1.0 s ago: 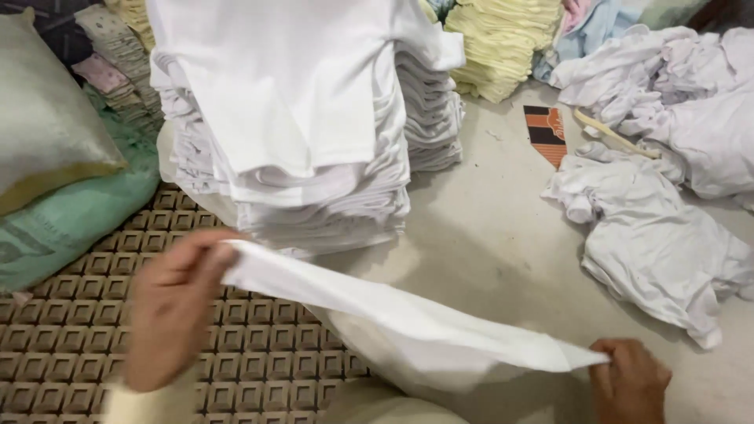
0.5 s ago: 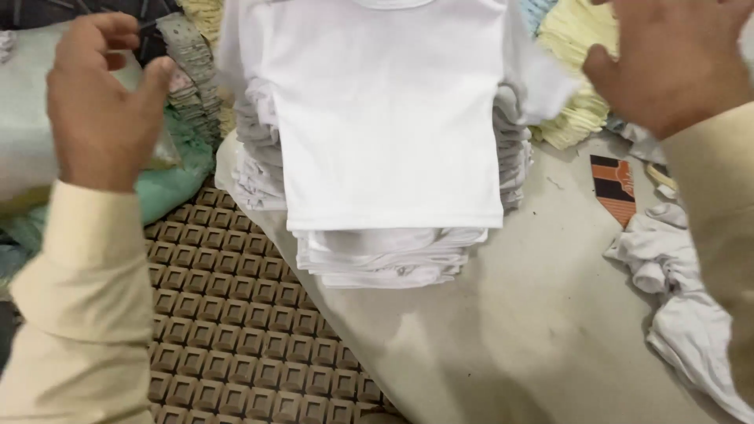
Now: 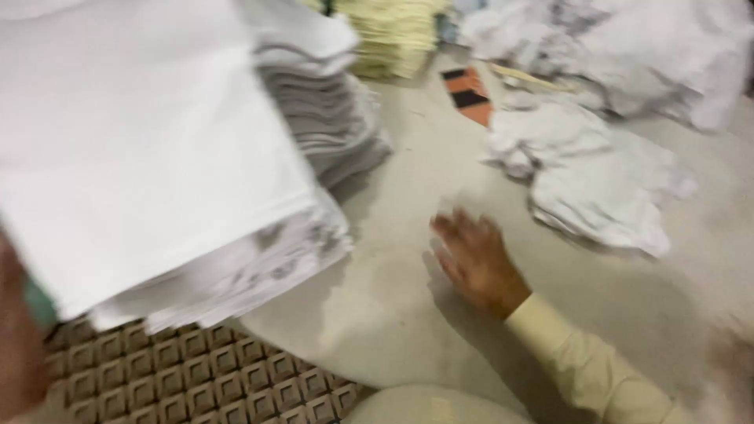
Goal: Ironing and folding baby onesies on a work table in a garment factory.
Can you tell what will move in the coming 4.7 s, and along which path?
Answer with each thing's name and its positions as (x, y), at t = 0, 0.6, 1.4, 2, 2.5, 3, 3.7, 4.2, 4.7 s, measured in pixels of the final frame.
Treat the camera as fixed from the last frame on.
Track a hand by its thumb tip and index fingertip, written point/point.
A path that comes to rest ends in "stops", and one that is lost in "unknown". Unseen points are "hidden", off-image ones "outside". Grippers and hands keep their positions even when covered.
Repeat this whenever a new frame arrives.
white long-sleeved baby shirt: (595, 183) (595, 183) (579, 297) (498, 380) (490, 402) (479, 415) outside (675, 314) (571, 363)
left hand: (81, 230)/(96, 205) (481, 379)/(475, 340) (537, 370)/(562, 402) outside/(474, 421) outside outside/(381, 420) (439, 419)/outside (553, 334)/(572, 314) (508, 354)/(504, 344)
right hand: (444, 257)/(433, 227) (627, 317)/(636, 300) (640, 325)/(611, 332) outside/(571, 402) outside outside outside outside (646, 391)/(632, 375)

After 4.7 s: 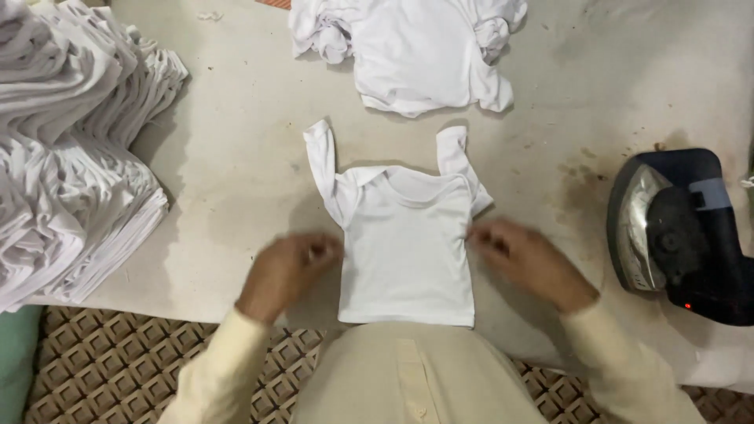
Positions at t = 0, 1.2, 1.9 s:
white long-sleeved baby shirt: (405, 245) (392, 251) (392, 252)
left hand: (337, 256)/(341, 246) (259, 225)/(249, 224) (244, 223)/(240, 222)
right hand: (475, 249)/(471, 237) (361, 187)/(357, 176) (367, 208)/(355, 196)

